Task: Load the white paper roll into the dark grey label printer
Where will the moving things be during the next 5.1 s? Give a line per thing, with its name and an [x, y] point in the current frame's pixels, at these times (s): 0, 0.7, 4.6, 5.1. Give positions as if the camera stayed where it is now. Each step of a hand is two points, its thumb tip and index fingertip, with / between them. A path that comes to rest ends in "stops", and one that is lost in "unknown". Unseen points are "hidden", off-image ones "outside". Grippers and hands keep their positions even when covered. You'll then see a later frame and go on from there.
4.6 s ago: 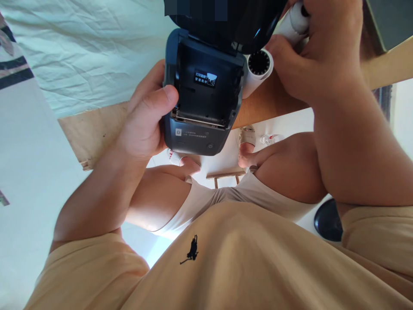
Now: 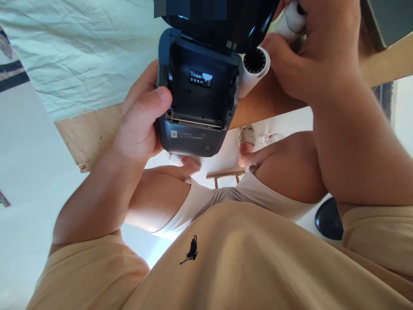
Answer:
dark grey label printer: [198, 90] [194, 88] hidden [187, 94]
white paper roll: [290, 23] [290, 23] [197, 91] [193, 92]
right hand: [279, 47]/[271, 28] [278, 48]/[270, 25] [223, 92]/[189, 65] unknown

